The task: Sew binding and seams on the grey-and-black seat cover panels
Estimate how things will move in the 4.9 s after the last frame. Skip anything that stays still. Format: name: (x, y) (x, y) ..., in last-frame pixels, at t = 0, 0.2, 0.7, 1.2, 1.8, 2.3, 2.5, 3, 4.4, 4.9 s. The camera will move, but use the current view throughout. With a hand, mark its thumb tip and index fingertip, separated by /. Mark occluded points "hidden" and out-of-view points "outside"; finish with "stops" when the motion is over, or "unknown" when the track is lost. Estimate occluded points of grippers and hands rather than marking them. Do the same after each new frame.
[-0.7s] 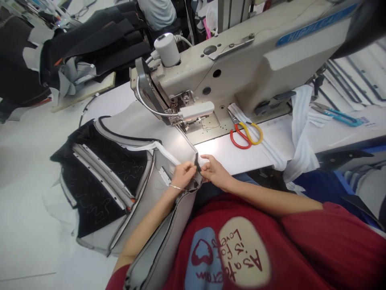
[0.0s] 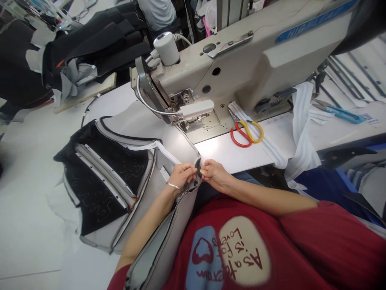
left hand: (197, 169)/(196, 174) (198, 171)/(195, 175) (199, 173)/(197, 177) (199, 173)/(196, 175) (198, 174)/(195, 177) (199, 174)/(196, 177) (199, 175)/(197, 179) (195, 155)/(194, 160) (201, 175)/(200, 181) (189, 156)/(188, 164)
right hand: (200, 172)/(206, 164) (200, 171)/(206, 164) (200, 172)/(206, 164) (202, 176)/(207, 165) (202, 177)/(208, 168) (201, 175)/(204, 168) (201, 174)/(202, 165) (200, 158)/(199, 150) (193, 154)/(195, 154) (192, 155)/(194, 155)

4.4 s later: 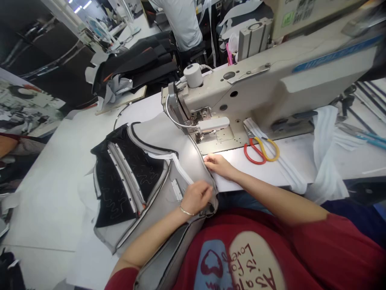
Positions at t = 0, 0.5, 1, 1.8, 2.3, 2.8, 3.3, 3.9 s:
grey-and-black seat cover with orange stripe: (156, 187) (156, 186) (155, 186) (139, 193) (40, 183) (102, 194) (118, 196) (111, 192)
left hand: (210, 187)/(208, 192) (201, 166)/(199, 173) (200, 166)/(199, 174) (165, 163)/(163, 174) unknown
right hand: (205, 165)/(206, 165) (203, 166)/(205, 165) (203, 167)/(205, 166) (176, 190)/(173, 194) (96, 174)/(65, 173) (151, 165)/(145, 164) (154, 191)/(164, 196) (159, 153)/(160, 152)

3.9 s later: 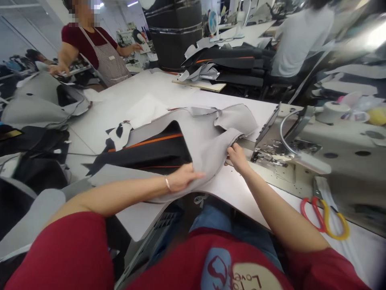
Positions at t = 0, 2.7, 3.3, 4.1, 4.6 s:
grey-and-black seat cover with orange stripe: (178, 151) (195, 160) (191, 163) (190, 166) (196, 163)
left hand: (205, 177)/(207, 171) (252, 172)/(252, 172) (245, 171)/(243, 160) (240, 182)/(243, 173) (249, 151)/(243, 157)
right hand: (226, 149)/(227, 149) (254, 173)/(253, 169) (252, 173)/(254, 172) (256, 171)/(251, 165) (248, 171)/(244, 165)

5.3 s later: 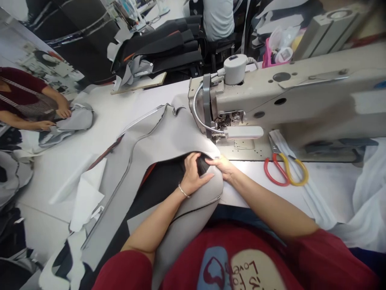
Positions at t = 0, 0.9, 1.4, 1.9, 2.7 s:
left hand: (212, 175)/(200, 154) (214, 179)/(201, 160) (218, 182)/(203, 160) (198, 151)/(195, 146) (201, 142)/(200, 139)
right hand: (206, 160)/(203, 153) (209, 166)/(208, 160) (208, 167)/(208, 161) (200, 168)/(199, 158) (201, 165)/(196, 156)

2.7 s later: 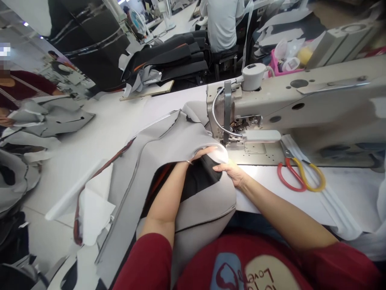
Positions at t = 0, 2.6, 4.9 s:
left hand: (214, 146)/(212, 143) (208, 146)/(213, 142) (268, 144)/(271, 134)

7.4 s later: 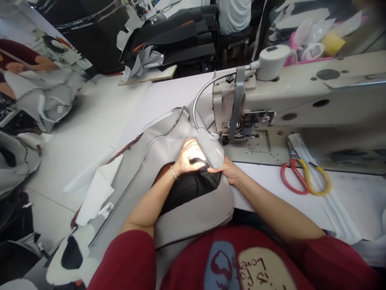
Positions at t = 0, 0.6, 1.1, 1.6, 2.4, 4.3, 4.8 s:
grey-and-black seat cover with orange stripe: (158, 181) (158, 180) (158, 181) (158, 182) (158, 182) (191, 162) (99, 176)
left hand: (205, 164)/(203, 152) (206, 172)/(202, 150) (204, 173)/(202, 152) (197, 155)/(200, 153) (203, 174)/(200, 154) (97, 190)/(93, 189) unknown

